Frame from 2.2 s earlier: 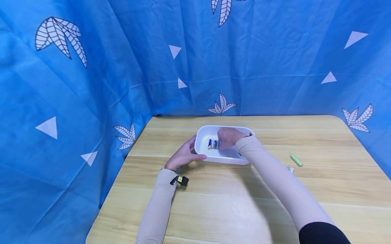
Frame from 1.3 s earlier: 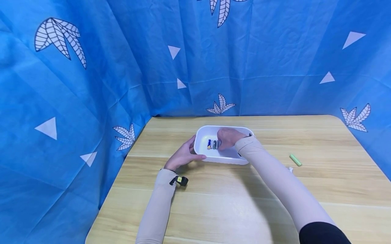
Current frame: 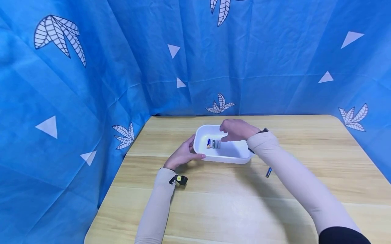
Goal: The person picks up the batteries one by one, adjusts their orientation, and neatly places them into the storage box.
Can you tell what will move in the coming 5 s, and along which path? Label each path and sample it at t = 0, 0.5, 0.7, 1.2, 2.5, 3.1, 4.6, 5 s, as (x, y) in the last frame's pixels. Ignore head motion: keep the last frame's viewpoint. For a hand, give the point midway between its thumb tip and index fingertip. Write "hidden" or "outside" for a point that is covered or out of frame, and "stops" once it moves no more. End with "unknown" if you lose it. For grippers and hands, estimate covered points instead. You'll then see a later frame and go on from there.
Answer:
blue and black battery: (269, 172) (269, 172) (269, 172) (269, 172) (267, 167) (270, 166) (264, 146) (250, 133)
right hand: (218, 137) (235, 138) (245, 139) (260, 150) (271, 172) (268, 166) (261, 149) (246, 136)

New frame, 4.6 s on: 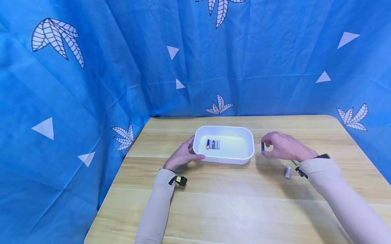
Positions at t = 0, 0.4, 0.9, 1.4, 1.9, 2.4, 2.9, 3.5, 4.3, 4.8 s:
blue and black battery: (263, 146) (248, 134) (231, 129) (224, 134) (223, 139) (221, 142) stops
right hand: (260, 149) (245, 137) (228, 132) (221, 138) (221, 142) (221, 144) (221, 146) (221, 146) (219, 141) (231, 135)

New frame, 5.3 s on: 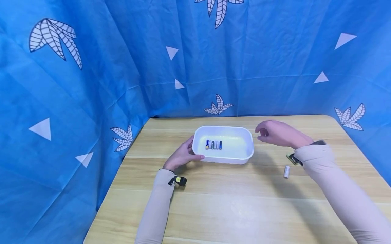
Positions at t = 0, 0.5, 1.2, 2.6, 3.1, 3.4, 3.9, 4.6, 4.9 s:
light green battery: (291, 159) (291, 159) (294, 159) (297, 169) (290, 163) (290, 160) (290, 158) (270, 138) (247, 133)
larger white battery: (287, 171) (287, 171) (287, 171) (287, 171) (287, 171) (285, 172) (276, 169) (265, 167) (265, 167)
right hand: (256, 136) (274, 144) (292, 163) (295, 166) (290, 166) (287, 162) (289, 164) (267, 142) (245, 136)

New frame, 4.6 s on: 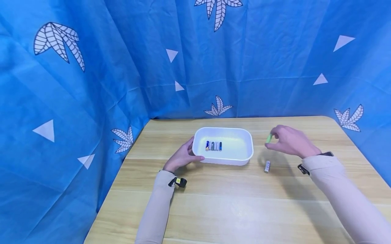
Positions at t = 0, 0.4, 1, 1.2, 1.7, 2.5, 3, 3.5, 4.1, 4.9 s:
light green battery: (269, 138) (246, 133) (226, 139) (225, 141) (223, 145) stops
right hand: (266, 143) (244, 137) (226, 144) (225, 145) (224, 147) (223, 147) (223, 147) (223, 141) (252, 135) (263, 165)

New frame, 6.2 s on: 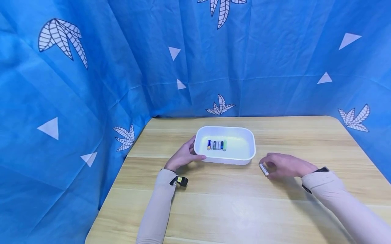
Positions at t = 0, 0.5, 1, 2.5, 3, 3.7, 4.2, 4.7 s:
larger white battery: (264, 169) (266, 162) (260, 144) (229, 136) (228, 142) hidden hidden hidden
right hand: (262, 171) (265, 165) (258, 147) (228, 140) (226, 145) (226, 146) stops

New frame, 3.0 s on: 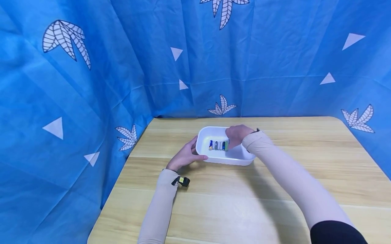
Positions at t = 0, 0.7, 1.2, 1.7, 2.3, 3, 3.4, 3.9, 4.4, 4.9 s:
larger white battery: (230, 142) hidden hidden hidden hidden hidden hidden (240, 149) hidden hidden
right hand: (227, 146) (228, 147) (229, 147) (231, 147) (233, 148) (230, 146) (232, 146) (235, 142) (236, 145) (234, 146)

